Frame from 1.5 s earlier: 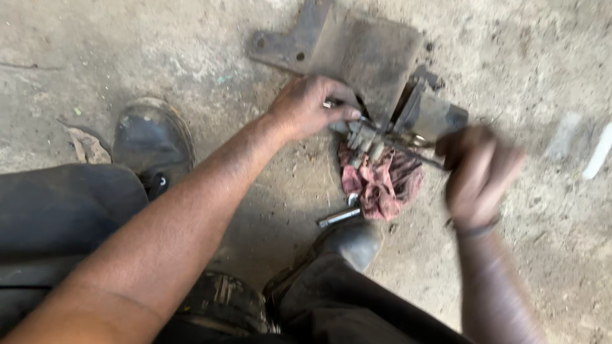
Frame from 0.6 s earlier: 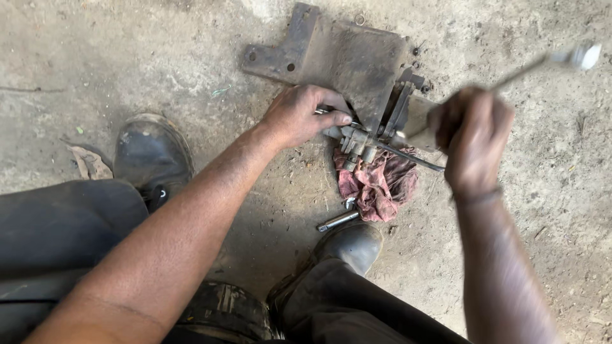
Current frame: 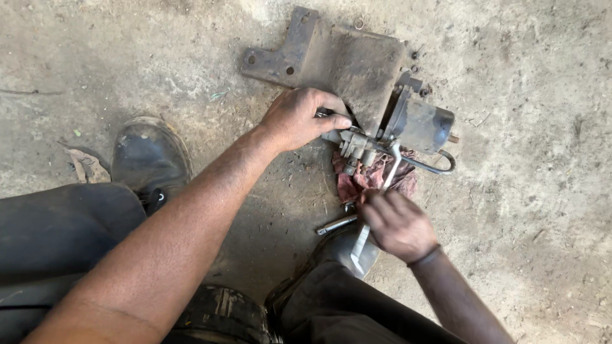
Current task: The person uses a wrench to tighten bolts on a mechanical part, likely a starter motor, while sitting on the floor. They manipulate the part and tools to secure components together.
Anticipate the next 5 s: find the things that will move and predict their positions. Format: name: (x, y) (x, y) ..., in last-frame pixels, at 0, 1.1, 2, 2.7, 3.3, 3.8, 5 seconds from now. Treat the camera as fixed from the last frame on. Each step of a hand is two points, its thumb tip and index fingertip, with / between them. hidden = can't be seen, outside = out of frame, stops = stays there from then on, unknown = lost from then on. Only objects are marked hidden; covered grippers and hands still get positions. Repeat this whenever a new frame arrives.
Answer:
long offset ring wrench: (377, 205) (468, 158) (485, 155) (387, 207) (375, 195) (479, 76) (460, 64)
right hand: (379, 197)/(377, 200) (436, 136)/(429, 147) (461, 131)/(435, 146) (382, 185)/(380, 186) (365, 205)/(371, 198) (473, 68)/(457, 86) (455, 61)/(435, 82)

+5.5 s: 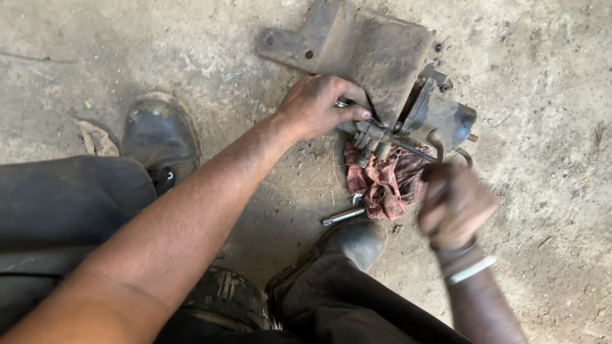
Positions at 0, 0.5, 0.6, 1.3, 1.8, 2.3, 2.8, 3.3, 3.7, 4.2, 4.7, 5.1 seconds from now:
long offset ring wrench: (451, 201) (488, 92) (418, 200) (479, 74) (491, 152) (452, 118) (416, 163) (539, 139) (506, 66) (496, 88) (524, 91) (437, 183)
right hand: (435, 162)/(425, 165) (467, 96)/(441, 123) (417, 157)/(408, 172) (482, 75)/(456, 97) (475, 139)/(449, 151) (447, 105)/(430, 126) (410, 148)/(404, 151) (530, 119)/(492, 132) (501, 63)/(476, 83) (469, 95)/(452, 106) (512, 87)/(481, 104) (424, 149)/(420, 138)

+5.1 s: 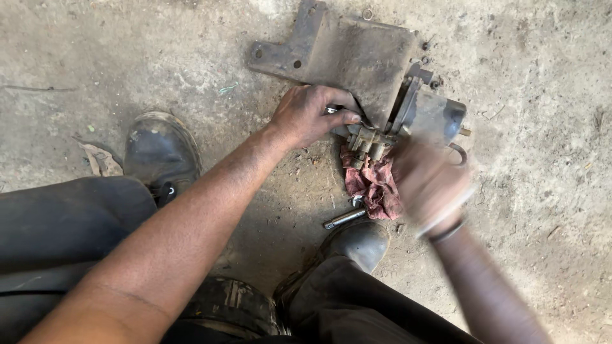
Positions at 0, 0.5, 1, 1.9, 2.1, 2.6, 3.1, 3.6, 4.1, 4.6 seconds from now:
long offset ring wrench: (426, 180) (498, 67) (471, 122) (461, 135) (392, 202) (464, 57) (401, 211) (472, 63) (436, 202) (471, 65)
right hand: (409, 148)/(406, 137) (492, 70)/(473, 88) (429, 119)/(415, 133) (423, 122)/(406, 130) (393, 188)/(389, 185) (471, 52)/(448, 72) (397, 190)/(390, 182) (474, 58)/(456, 80) (419, 183)/(416, 189) (444, 83)/(432, 108)

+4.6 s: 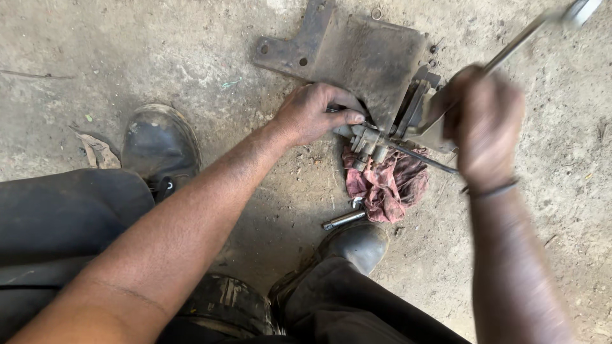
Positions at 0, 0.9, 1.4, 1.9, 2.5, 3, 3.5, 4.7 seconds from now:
long offset ring wrench: (488, 70) (469, 130) (512, 87) (392, 211) (479, 115) (439, 248) (307, 193) (307, 193)
small open-end wrench: (336, 110) (336, 110) (336, 108) (336, 113) (333, 108) (331, 107) (301, 136) (301, 136)
left hand: (360, 123)/(359, 116) (360, 122)/(360, 116) (361, 123)/(360, 116) (360, 120)/(359, 116) (358, 122)/(358, 116) (337, 118)/(333, 116) (351, 114)/(347, 112) (374, 131)/(367, 127)
right hand: (458, 87)/(444, 111) (435, 119)/(423, 140) (504, 86)/(475, 117) (388, 193)/(388, 191) (443, 132)/(422, 142) (415, 222)/(396, 219) (340, 201)/(327, 200) (331, 197)/(321, 199)

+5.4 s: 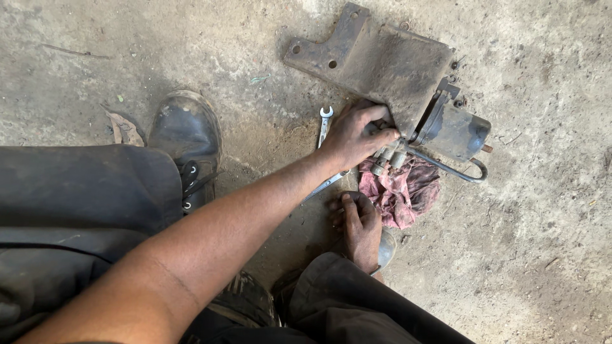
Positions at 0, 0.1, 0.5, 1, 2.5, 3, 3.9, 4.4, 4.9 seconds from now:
motor-like assembly with metal bracket: (413, 109) (413, 109) (413, 109) (413, 109) (426, 108) (431, 113) (442, 105) (447, 103) (448, 94)
small dark nut: hidden hidden hidden (411, 94) (536, 82) stops
left hand: (397, 138)/(388, 134) (397, 136)/(386, 130) (394, 124)/(390, 123) (430, 98)/(432, 81) (366, 102)/(406, 19) (365, 99)/(408, 27) (368, 100)/(403, 31) (369, 98)/(402, 33) (370, 99)/(396, 28)
right hand: (347, 195)/(338, 197) (347, 195)/(337, 197) (347, 193)/(338, 197) (389, 187)/(378, 185) (491, 136)/(489, 124) (507, 141)/(500, 132) (531, 140)/(522, 138) (543, 126)/(527, 130) (609, 131)/(572, 111)

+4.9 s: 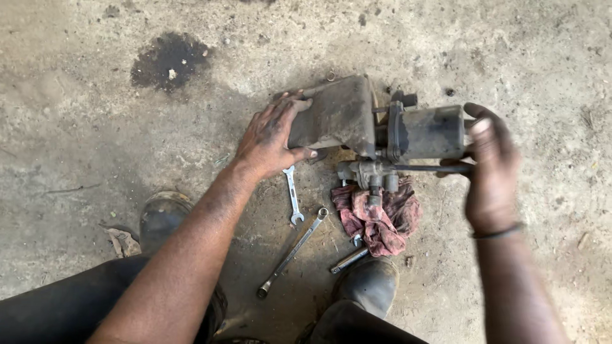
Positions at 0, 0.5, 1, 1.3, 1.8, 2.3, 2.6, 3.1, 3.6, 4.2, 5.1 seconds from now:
motor-like assembly with metal bracket: (375, 132) (371, 120) (351, 148) (351, 152) (353, 145) (354, 147) (344, 149) (329, 136) (328, 147) (315, 125) (312, 125)
left hand: (312, 160)/(306, 103) (296, 149)/(299, 96) (254, 139)/(276, 118) (263, 140)/(277, 126) (270, 139)/(279, 118) (264, 141)/(274, 120) (261, 144)/(272, 113) (271, 123)/(280, 107) (272, 115)/(284, 100) (250, 94)/(262, 80) (235, 142)/(243, 159)
right hand: (488, 126)/(476, 110) (518, 75)/(480, 101) (460, 97)/(448, 116) (462, 107)/(451, 132) (462, 117)/(447, 141) (463, 120)/(459, 136) (463, 122)/(447, 145) (461, 110)/(430, 138) (467, 127)/(444, 162) (472, 128)/(437, 133) (306, 268)/(294, 247)

